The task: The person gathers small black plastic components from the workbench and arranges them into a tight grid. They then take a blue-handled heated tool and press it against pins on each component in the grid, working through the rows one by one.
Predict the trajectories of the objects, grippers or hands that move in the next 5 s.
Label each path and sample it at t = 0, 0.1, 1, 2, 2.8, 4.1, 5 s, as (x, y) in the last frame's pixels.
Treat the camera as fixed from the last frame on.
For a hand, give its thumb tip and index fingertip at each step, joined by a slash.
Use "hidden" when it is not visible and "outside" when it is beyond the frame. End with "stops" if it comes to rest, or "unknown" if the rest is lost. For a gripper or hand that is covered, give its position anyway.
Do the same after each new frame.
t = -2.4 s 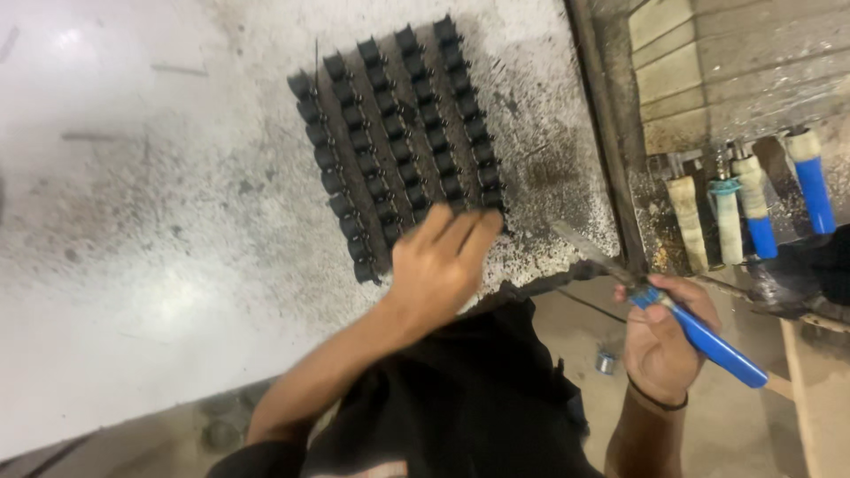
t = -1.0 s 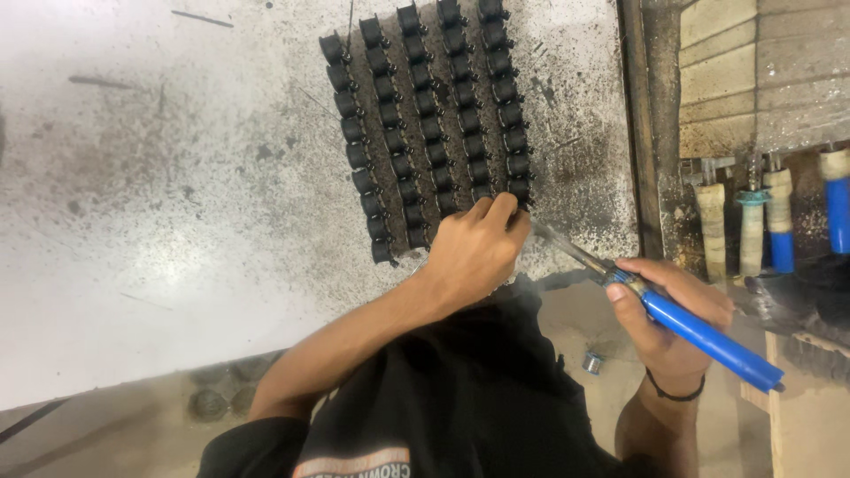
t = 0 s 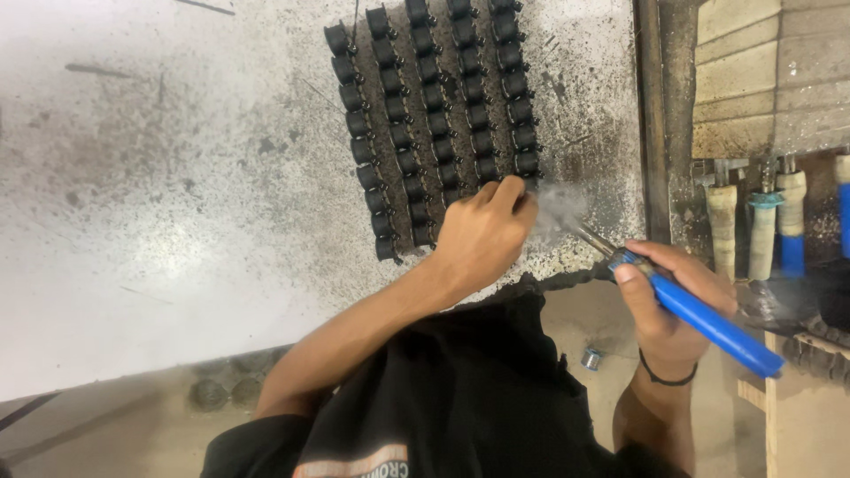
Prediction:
blue-handled soldering iron: (664, 291) (657, 291) (670, 254) (675, 213) (691, 199) (662, 172) (669, 149)
thin solder wire: hidden hidden hidden (405, 294) (395, 305) (404, 267) (390, 236)
left hand: (510, 226)/(521, 208) (513, 226)/(525, 208) (508, 195)/(523, 172) (505, 164)/(520, 145) (539, 160)/(558, 153) (505, 138)/(514, 121) (521, 24)/(534, 7)
right hand: (619, 265)/(635, 246) (616, 267)/(633, 247) (642, 236)/(654, 217) (657, 204)/(675, 189) (664, 178)/(665, 164) (614, 159)/(627, 138) (648, 141)/(648, 117)

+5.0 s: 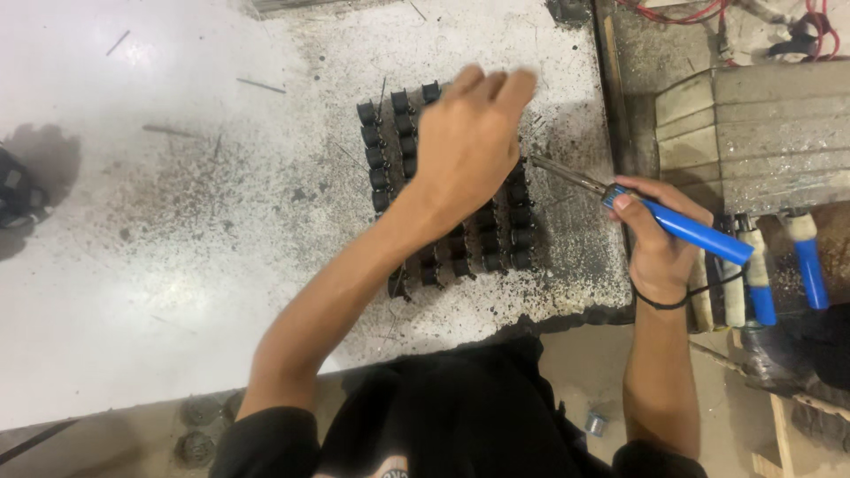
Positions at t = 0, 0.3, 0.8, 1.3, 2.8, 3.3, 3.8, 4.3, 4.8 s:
blue-handled soldering iron: (644, 208) (639, 204) (635, 191) (638, 180) (630, 148) (623, 139) (625, 125) (623, 120) (617, 116)
thin solder wire: (401, 275) (405, 288) (414, 286) (405, 259) (404, 259) (409, 262) (410, 212) (406, 247) (407, 242)
left hand: (514, 107)/(524, 96) (493, 163)/(503, 157) (510, 169)/(516, 158) (484, 98)/(511, 83) (482, 120)/(493, 116) (499, 123)/(505, 116) outside (490, 99)/(498, 95) (492, 101)/(499, 96)
right hand: (625, 201)/(624, 182) (615, 199)/(619, 177) (596, 186)/(605, 164) (618, 172)/(619, 152) (606, 143)/(609, 125) (591, 135)/(598, 118) (602, 120)/(605, 103) (599, 115)/(602, 98) (588, 115)/(593, 97)

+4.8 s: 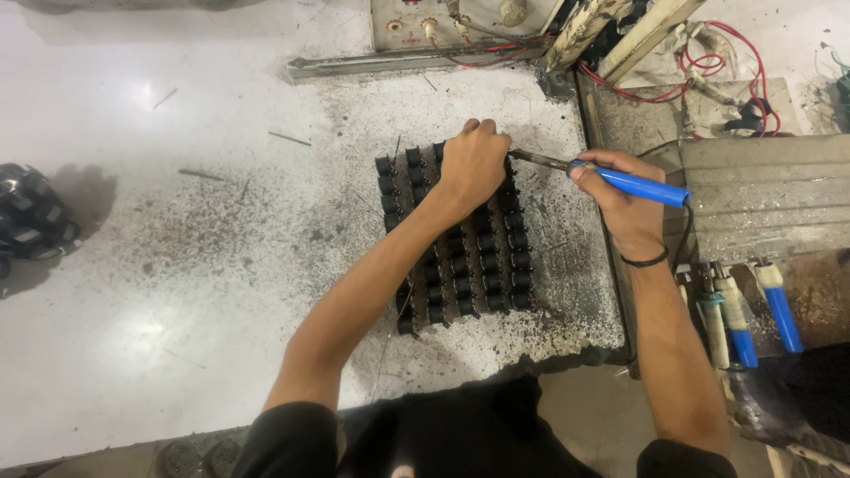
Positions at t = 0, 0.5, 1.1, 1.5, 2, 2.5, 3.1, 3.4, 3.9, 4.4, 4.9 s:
blue-handled soldering iron: (602, 175) (598, 172) (596, 170) (614, 200) (609, 210) (605, 187) (621, 180) (591, 185) (580, 171) (601, 183) (595, 202)
thin solder wire: (409, 284) (409, 285) (410, 284) (415, 255) (414, 259) (412, 266) (415, 284) (401, 284) (409, 285) (405, 283) (398, 281)
left hand: (490, 158)/(496, 154) (491, 156)/(495, 151) (495, 147)/(499, 142) (512, 74)/(507, 79) (493, 148)/(500, 135) (482, 154)/(492, 147) (476, 141)/(481, 133) (454, 156)/(462, 150) (469, 167)/(483, 152) (462, 137)/(466, 131) (461, 154)/(471, 141)
right hand: (576, 174)/(580, 159) (573, 172)/(577, 156) (573, 169)/(578, 152) (601, 191)/(604, 177) (599, 202)/(601, 190) (587, 178)/(589, 166) (598, 169)/(601, 159) (574, 177)/(574, 164) (559, 168)/(561, 155) (578, 172)/(580, 159) (577, 196)/(577, 180)

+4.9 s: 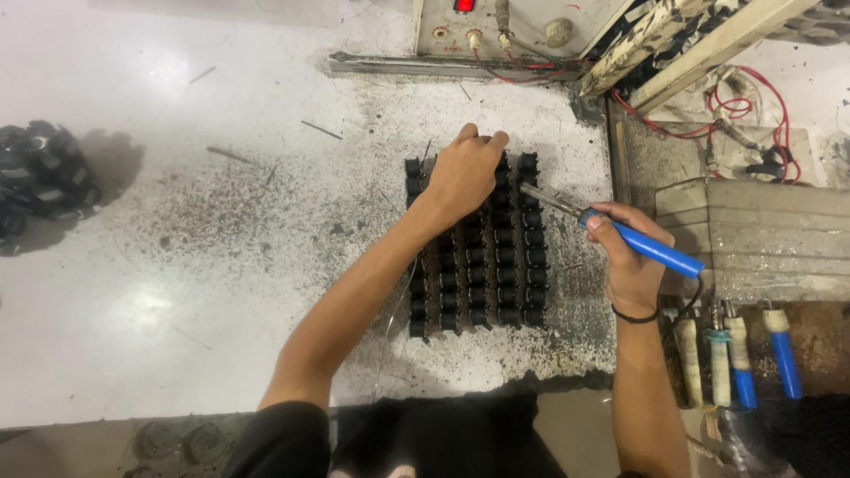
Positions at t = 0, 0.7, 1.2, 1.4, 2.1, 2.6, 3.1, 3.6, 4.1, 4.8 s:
blue-handled soldering iron: (614, 228) (610, 220) (613, 245) (608, 249) (606, 246) (623, 253) (604, 270) (606, 265) (608, 298) (621, 301)
thin solder wire: (406, 283) (412, 306) (402, 311) (400, 319) (401, 324) (395, 324) (379, 348) (385, 350) (372, 369) (455, 305)
left hand: (484, 165)/(495, 153) (495, 200)/(510, 181) (485, 187)/(490, 178) (485, 207)/(493, 199) (490, 213)/(501, 202) (483, 204)/(487, 194) (485, 225)/(493, 221) (496, 223)/(497, 216) (485, 246)/(492, 240) (493, 240)/(493, 229)
right hand: (597, 220)/(598, 205) (586, 211)/(589, 197) (599, 234)/(602, 217) (595, 242)/(596, 226) (586, 238)/(590, 221) (599, 242)/(601, 226) (587, 264)/(591, 245) (579, 257)/(587, 238) (591, 291)/(593, 273) (598, 288)/(603, 271)

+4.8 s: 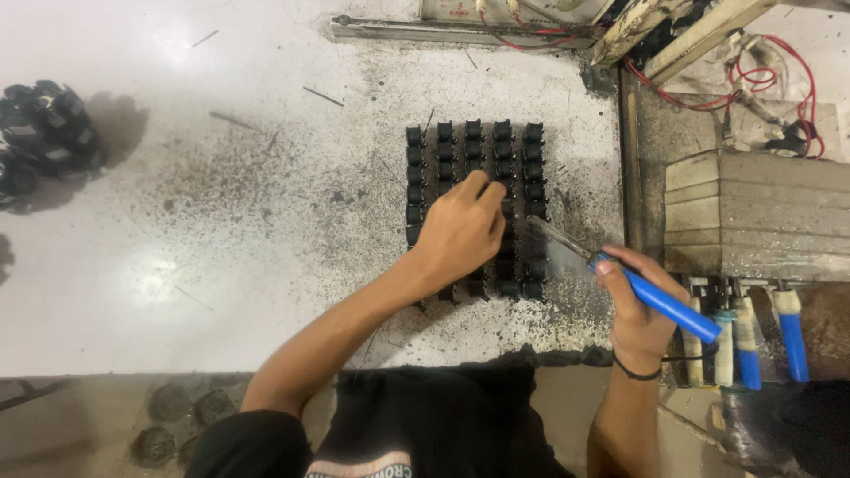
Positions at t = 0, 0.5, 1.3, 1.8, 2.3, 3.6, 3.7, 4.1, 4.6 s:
blue-handled soldering iron: (624, 278) (611, 296) (605, 293) (630, 296) (615, 326) (615, 352) (613, 352) (613, 347) (614, 386)
thin solder wire: (455, 279) (514, 236) (511, 228) (508, 223) (514, 256) (513, 278) (513, 278) hidden hidden
left hand: (495, 214)/(495, 202) (494, 242)/(498, 236) (502, 248)/(506, 237) (497, 229)/(493, 226) (489, 259)/(497, 257) (496, 278)/(496, 278) (499, 279)/(501, 275) (505, 272)/(507, 262) (486, 306)/(498, 293)
right hand: (600, 264)/(607, 247) (591, 288)/(596, 269) (571, 279)/(586, 260) (604, 282)/(610, 262) (601, 319)/(606, 300) (596, 338)/(600, 321) (590, 334)/(597, 316) (588, 326)/(598, 307) (595, 374)/(604, 354)

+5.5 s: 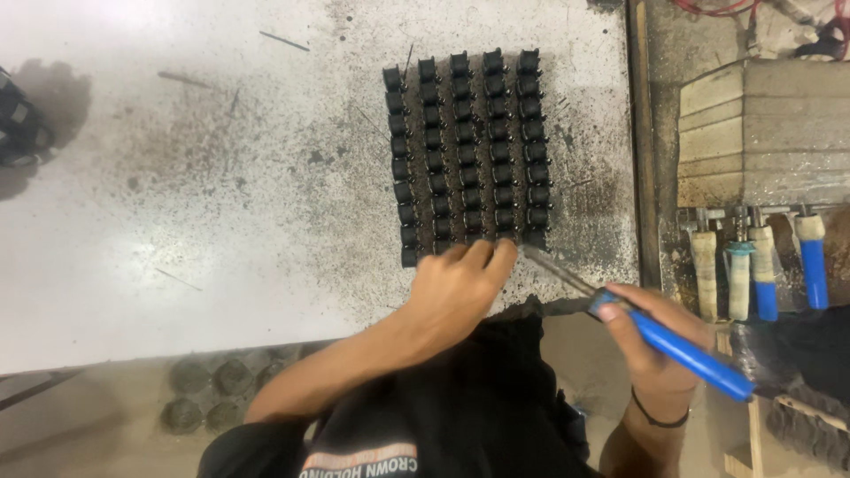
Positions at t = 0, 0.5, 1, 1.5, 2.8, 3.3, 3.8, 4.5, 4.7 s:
blue-handled soldering iron: (637, 321) (598, 335) (593, 334) (620, 313) (587, 304) (610, 287) (601, 277) (588, 270) (619, 257)
thin solder wire: hidden (476, 247) hidden hidden hidden (478, 211) hidden hidden hidden
left hand: (485, 270)/(503, 242) (447, 265)/(465, 240) (469, 279)/(481, 256) (434, 260)/(456, 239) (474, 248)/(482, 230) (446, 223)/(458, 215) (465, 226)/(479, 205) (472, 227)/(484, 206) (456, 210)/(471, 203)
right hand: (605, 305)/(617, 285) (578, 325)/(586, 302) (560, 313)/(574, 292) (596, 298)/(599, 284) (551, 284)/(565, 263) (586, 271)/(590, 259) (576, 265)/(584, 251) (551, 254)/(565, 235) (593, 242)/(598, 228)

